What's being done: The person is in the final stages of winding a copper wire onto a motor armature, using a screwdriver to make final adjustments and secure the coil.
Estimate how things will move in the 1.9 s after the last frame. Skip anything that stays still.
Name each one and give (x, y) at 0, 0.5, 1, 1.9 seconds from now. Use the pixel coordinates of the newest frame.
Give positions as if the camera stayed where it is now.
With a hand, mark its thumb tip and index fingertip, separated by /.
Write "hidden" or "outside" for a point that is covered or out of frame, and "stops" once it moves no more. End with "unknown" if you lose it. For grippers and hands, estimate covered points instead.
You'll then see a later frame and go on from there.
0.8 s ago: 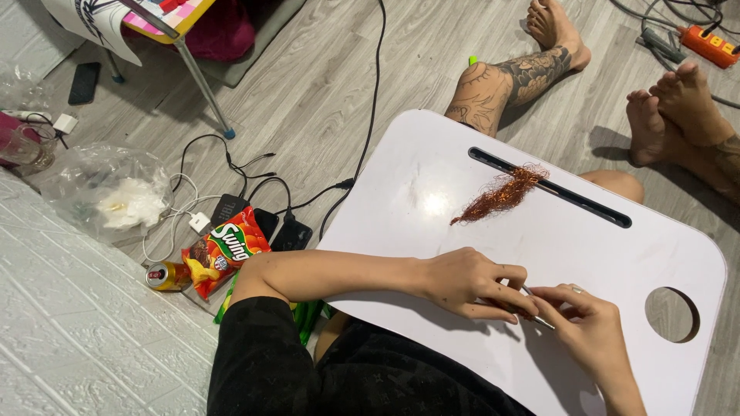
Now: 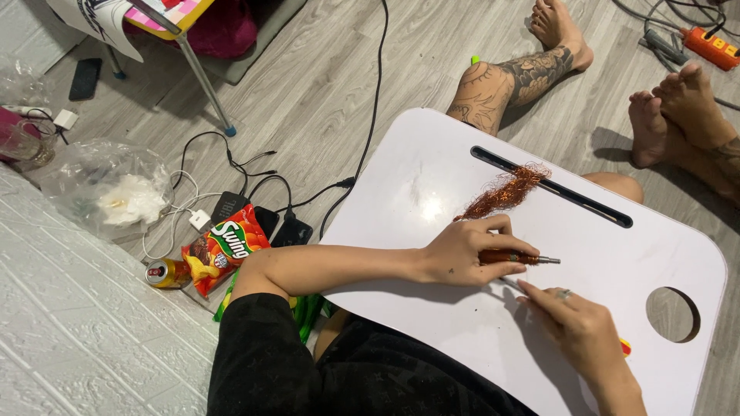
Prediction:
small motor armature with copper windings: (509, 257) (515, 273) (506, 240) (509, 226)
thin metal screwdriver: (536, 302) (541, 311) (547, 296) (550, 291)
left hand: (521, 269)/(534, 252) (520, 284)/(540, 270) (517, 250)/(532, 237) (520, 235)/(535, 226)
right hand: (528, 307)/(523, 282) (527, 311)/(517, 300) (539, 303)/(534, 271) (545, 294)/(544, 277)

